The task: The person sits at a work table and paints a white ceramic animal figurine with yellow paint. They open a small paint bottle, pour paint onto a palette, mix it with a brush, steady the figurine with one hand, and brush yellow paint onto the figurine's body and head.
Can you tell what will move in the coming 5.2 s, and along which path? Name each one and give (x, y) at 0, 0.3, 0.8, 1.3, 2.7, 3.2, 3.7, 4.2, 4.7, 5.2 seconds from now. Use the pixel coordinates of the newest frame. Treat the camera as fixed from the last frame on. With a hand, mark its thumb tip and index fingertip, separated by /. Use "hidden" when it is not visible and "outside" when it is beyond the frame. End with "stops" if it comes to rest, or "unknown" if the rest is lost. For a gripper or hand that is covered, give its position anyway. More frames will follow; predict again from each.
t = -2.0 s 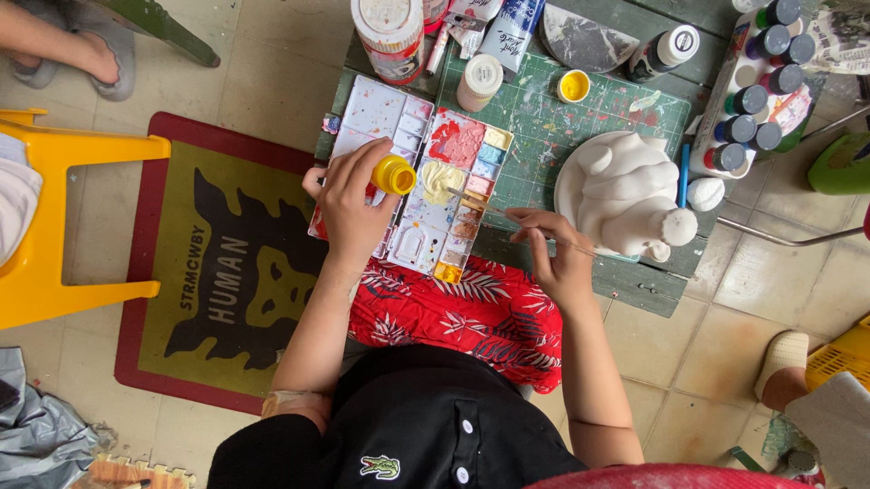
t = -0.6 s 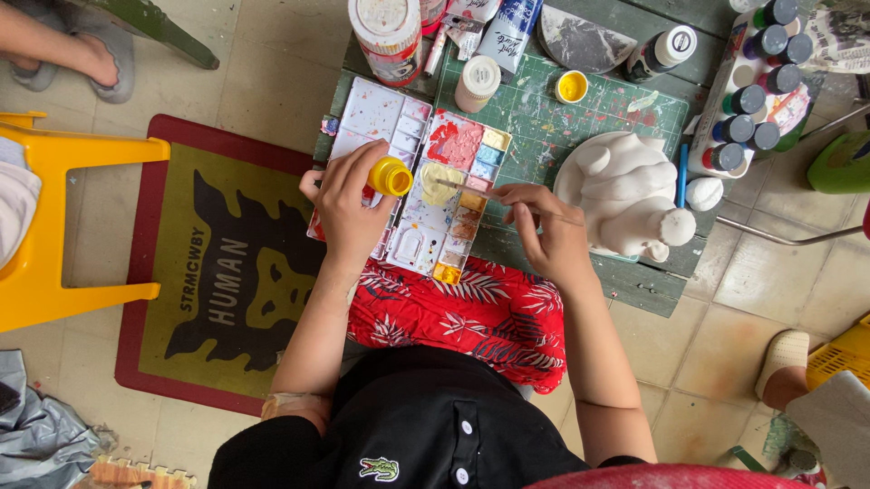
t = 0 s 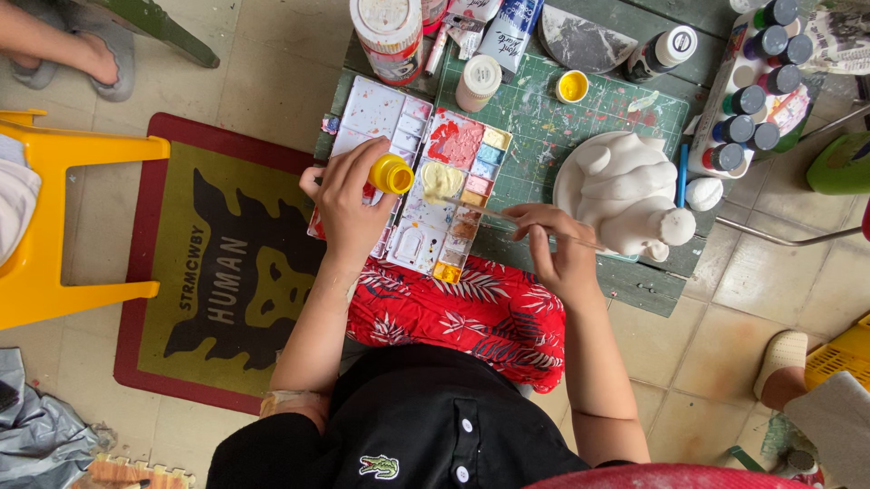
long thin paintbrush: (530, 225) (536, 225) (534, 217) (517, 218) (527, 215) (517, 227) (515, 244) (504, 242) (505, 237) (511, 242)
left hand: (395, 183)/(386, 142) (397, 184)/(386, 144) (396, 180)/(387, 138) (395, 173)/(384, 128) (386, 178)/(374, 138) (381, 178)/(369, 138) (383, 179)/(372, 140) (391, 182)/(382, 141) (392, 184)/(381, 144) (387, 192)/(374, 155)
right hand: (531, 221)/(524, 221) (527, 220)/(520, 218) (529, 211)/(519, 209) (506, 216)/(503, 215) (544, 211)/(532, 209) (521, 221)/(503, 225) (509, 233)/(494, 239) (501, 233)/(490, 237) (496, 227)/(485, 230) (519, 238)/(503, 244)

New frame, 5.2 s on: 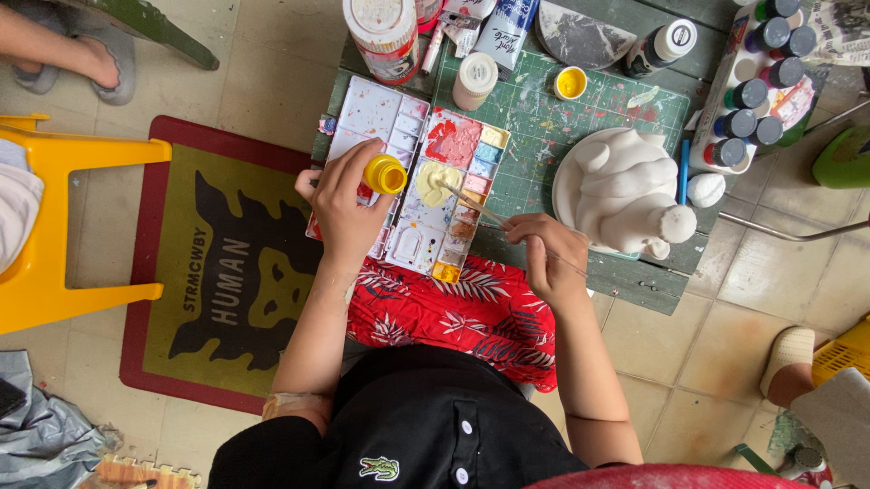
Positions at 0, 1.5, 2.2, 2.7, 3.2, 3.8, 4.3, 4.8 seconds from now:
small yellow paint bottle: (383, 175) (332, 201) (614, 178) (728, 169) outside stops
white paint bottle cap: (570, 83) (570, 83) (570, 83) (570, 83) (570, 83) outside (727, 167) (737, 160)
long thin paintbrush: (523, 232) (548, 255) (765, 337) (767, 349) (834, 347) outside outside (843, 155)
left hand: (394, 183)/(380, 143) (371, 201)/(347, 164) (541, 203)/(558, 149) (586, 215)/(610, 143) (701, 39)/outside outside (768, 197)/(839, 50) (681, 193)/(698, 115)
right hand: (531, 228)/(514, 235) (578, 275)/(577, 269) (801, 348)/(784, 337) (779, 338)/(753, 320) (849, 326)/(815, 311) outside (841, 263)/outside (749, 183)/(821, 179)

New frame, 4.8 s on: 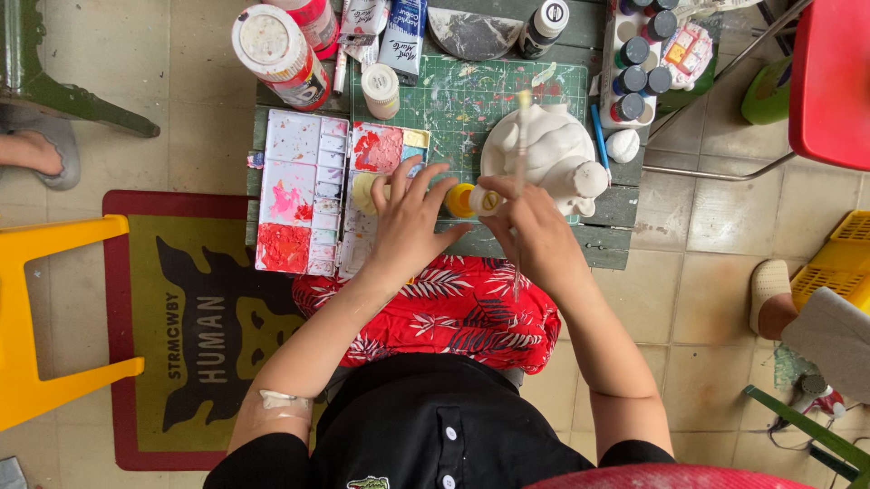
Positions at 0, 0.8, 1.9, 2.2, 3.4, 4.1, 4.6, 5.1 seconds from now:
small yellow paint bottle: (461, 201) (463, 228) (466, 203) (474, 167) (527, 102) stops
white paint bottle cap: (487, 201) (491, 223) (500, 202) (491, 158) (537, 91) stops
long thin paintbrush: (521, 194) (537, 213) (551, 188) (629, 180) (665, 272) (743, 338) (667, 317) (672, 303)
white ceramic animal figurine: (544, 158) (544, 158) (544, 158) (544, 158) (569, 267) (562, 220) (578, 218) (575, 225)
left hand: (468, 228)/(453, 176) (479, 250)/(477, 201) (464, 219)/(480, 181) (497, 182)/(478, 141) (532, 244)/(544, 234) (511, 215)/(525, 208) (552, 236)/(539, 207) (550, 239)/(538, 210)
right hand: (482, 220)/(506, 214) (500, 240)/(541, 233) (486, 219)/(519, 198) (531, 217)/(580, 209) (599, 287)/(658, 274) (743, 330)/(734, 320) (649, 282)/(650, 280) (664, 273)/(657, 270)

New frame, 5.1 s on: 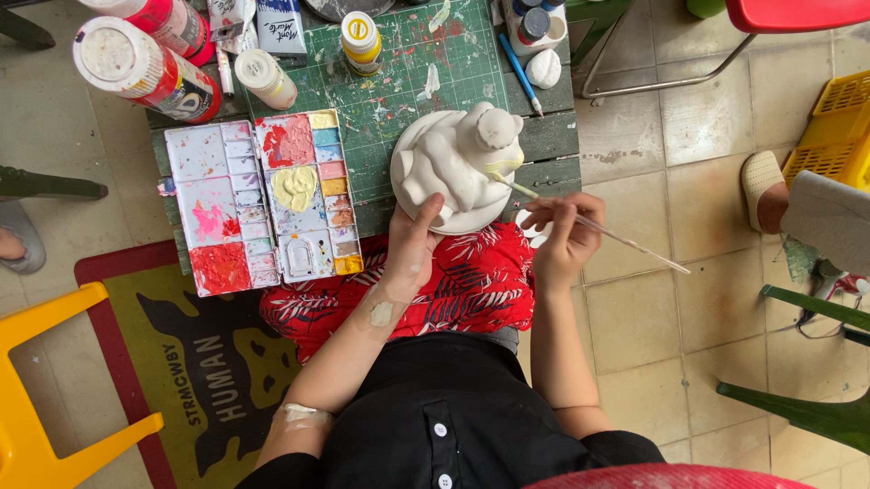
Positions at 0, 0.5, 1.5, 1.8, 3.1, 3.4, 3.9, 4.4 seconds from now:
long thin paintbrush: (589, 223) (588, 207) (590, 260) (579, 240) (578, 250) (593, 233) (557, 266) (531, 263)
white ceramic animal figurine: (455, 166) (458, 168) (443, 157) (440, 145) (454, 156) stops
left hand: (440, 189)/(435, 162) (438, 189)/(435, 162) (431, 167)/(377, 125) (427, 130)/(376, 97) (454, 197)/(413, 143) (457, 195)/(416, 130) (457, 192)/(395, 126) (460, 195)/(400, 129)
right hand: (571, 193)/(566, 192) (571, 176)/(565, 177) (569, 229)/(567, 223) (550, 206)/(548, 205) (546, 215)/(547, 206) (570, 194)/(565, 188) (531, 224)/(531, 221) (504, 220)/(505, 219)

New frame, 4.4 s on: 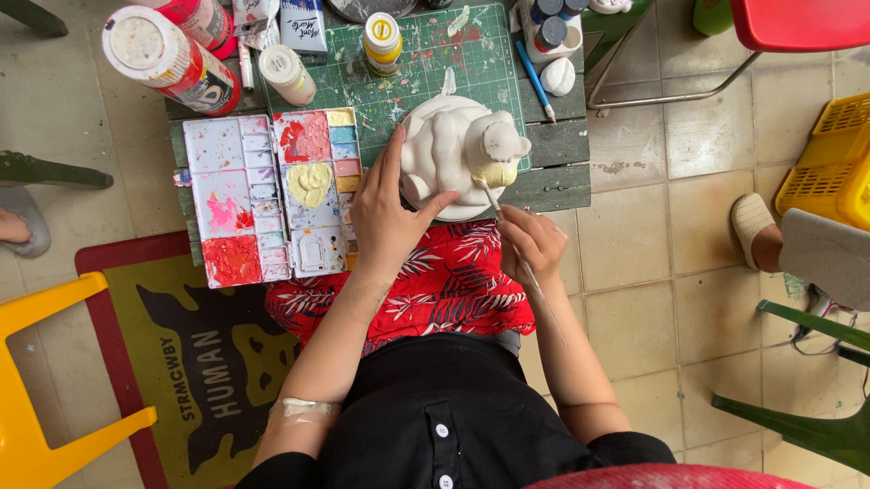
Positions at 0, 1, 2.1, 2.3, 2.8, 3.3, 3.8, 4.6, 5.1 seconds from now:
long thin paintbrush: (525, 265) (545, 268) (552, 266) (579, 266) (591, 242) (593, 225) (572, 235) (581, 247) (563, 234)
left hand: (457, 194)/(400, 126) (456, 203)/(400, 137) (456, 199)/(401, 132) (460, 196)/(406, 123) (432, 177)/(408, 121) (442, 196)/(420, 132) (466, 193)/(429, 84) (468, 194)/(404, 70) (469, 192)/(409, 73)
right hand: (500, 222)/(500, 220) (510, 230)/(514, 228) (526, 227)/(525, 226) (541, 226)/(535, 224) (563, 204)/(557, 199) (558, 188)/(549, 187) (548, 190)/(545, 187) (549, 192)/(544, 192) (534, 187)/(531, 189)

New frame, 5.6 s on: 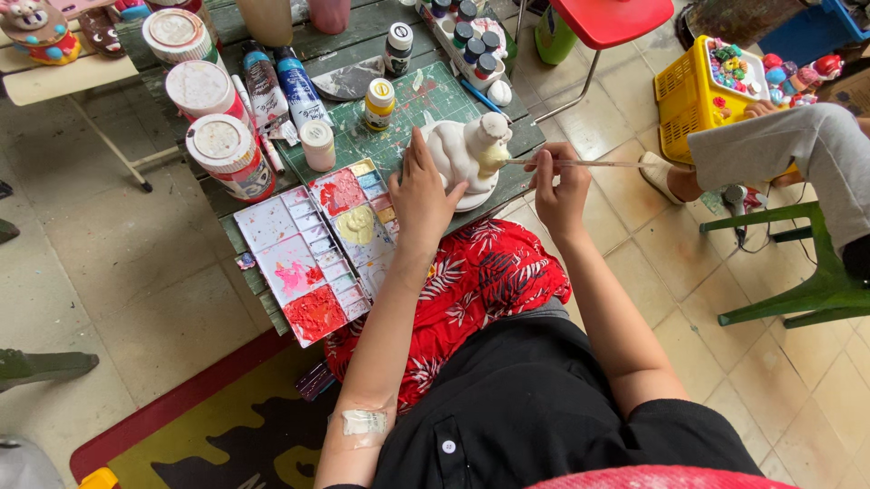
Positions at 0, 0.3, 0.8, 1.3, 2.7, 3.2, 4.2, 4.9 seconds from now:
long thin paintbrush: (578, 163) (567, 167) (572, 168) (528, 166) (286, 266) (299, 275) (313, 260) (310, 264)
white ceramic animal figurine: (462, 160) (462, 163) (462, 162) (467, 139) stops
clear plastic spray bottle: hidden hidden hidden hidden outside (427, 246) (410, 234) (439, 97)
left hand: (481, 170)/(411, 96) (479, 174)/(411, 101) (477, 176)/(409, 104) (469, 174)/(458, 143) (265, 261)/(279, 257) (279, 270)/(289, 263) (290, 254)/(299, 250) (295, 255)/(298, 250)
right hand: (534, 138)/(531, 146) (533, 141)/(528, 150) (535, 145)/(531, 152) (485, 171)/(492, 170) outside (418, 258)/(400, 216) (401, 213)/(357, 204) (440, 138)/(424, 53)

